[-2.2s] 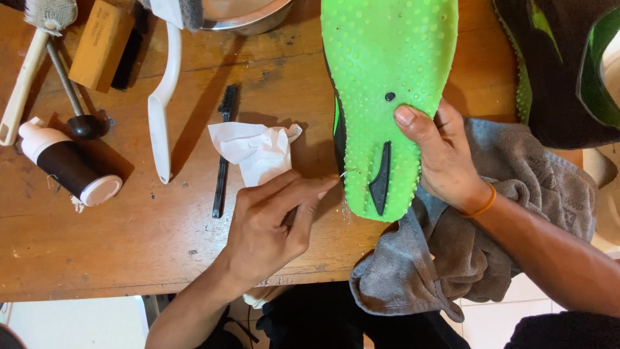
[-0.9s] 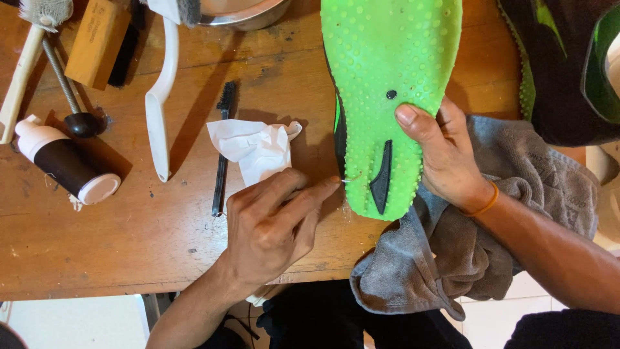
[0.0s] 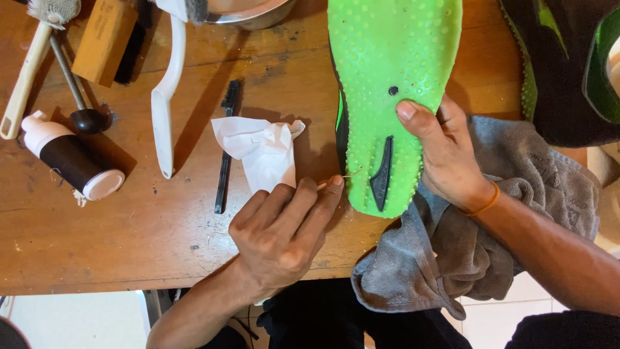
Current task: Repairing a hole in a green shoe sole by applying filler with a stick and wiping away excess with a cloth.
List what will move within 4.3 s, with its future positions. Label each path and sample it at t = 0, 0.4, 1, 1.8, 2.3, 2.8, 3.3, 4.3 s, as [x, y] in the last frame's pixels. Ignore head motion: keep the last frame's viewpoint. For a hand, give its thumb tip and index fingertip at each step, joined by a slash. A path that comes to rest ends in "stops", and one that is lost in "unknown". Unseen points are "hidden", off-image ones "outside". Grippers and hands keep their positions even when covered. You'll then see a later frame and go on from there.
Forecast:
left hand: [333, 183]/[334, 183] [305, 181]/[329, 177] [291, 194]/[333, 180] [296, 187]/[332, 179] [297, 187]/[334, 179] [295, 186]/[333, 178] [317, 182]/[330, 183] [331, 182]/[326, 183]
right hand: [404, 109]/[398, 90] [408, 105]/[401, 102] [404, 113]/[400, 111] [407, 114]/[402, 106] [408, 112]/[401, 103] [408, 114]/[404, 102] [402, 116]/[397, 114] [405, 111]/[401, 104]

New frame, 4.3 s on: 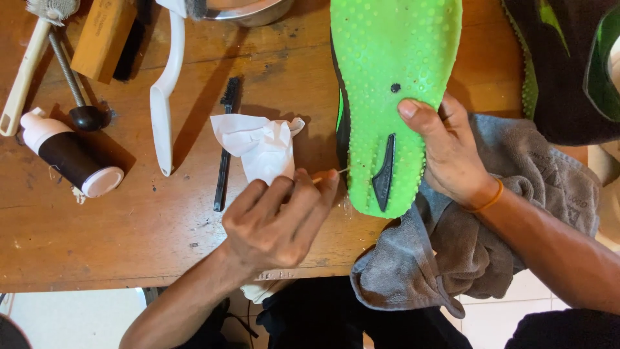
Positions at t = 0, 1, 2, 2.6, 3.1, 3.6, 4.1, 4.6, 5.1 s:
green-soled black shoe: [394, 78] [393, 86] [401, 77] [398, 86] [396, 90] [393, 98] [392, 94] [393, 91] [392, 98]
thin applicator stick: [321, 178] [325, 180] [308, 171] [324, 183] [325, 187] [317, 201] [331, 188] [321, 188] [324, 197]
left hand: [332, 179]/[326, 180] [297, 181]/[331, 177] [315, 169]/[314, 177] [291, 189]/[333, 180] [309, 190]/[332, 181] [329, 197]/[338, 194] [296, 197]/[330, 184] [329, 187]/[331, 184] [322, 207]/[329, 195]
right hand: [406, 108]/[402, 101] [403, 116]/[405, 119] [407, 109]/[409, 107] [403, 117]/[406, 118] [401, 121]/[409, 127] [399, 128]/[403, 125] [399, 123]/[396, 113] [399, 121]/[401, 117] [397, 124]/[406, 123]

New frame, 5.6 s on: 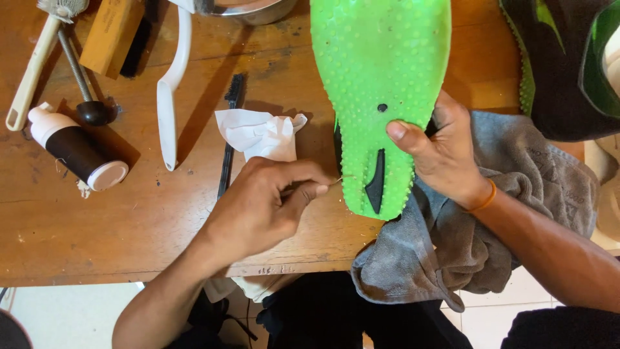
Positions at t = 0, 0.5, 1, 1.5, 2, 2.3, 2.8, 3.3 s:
green-soled black shoe: [382, 96] [388, 90] [385, 92] [379, 98] [385, 93] [384, 94] [480, 87] [423, 74]
thin applicator stick: [327, 186] [332, 181] [326, 192] [328, 183] [332, 190] [335, 183] [263, 160] [263, 164]
left hand: [322, 187]/[331, 197] [313, 183]/[331, 180] [344, 198]/[334, 186] [329, 196]/[339, 201] [305, 194]/[332, 188] [307, 191]/[333, 181] [279, 155]/[278, 158] [285, 152]/[282, 154]
right hand: [392, 123]/[391, 98] [398, 118]/[393, 97] [395, 117]/[388, 94] [393, 124]/[385, 95] [397, 120]/[393, 96] [396, 122]/[391, 96] [435, 152]/[497, 113] [416, 146]/[437, 127]

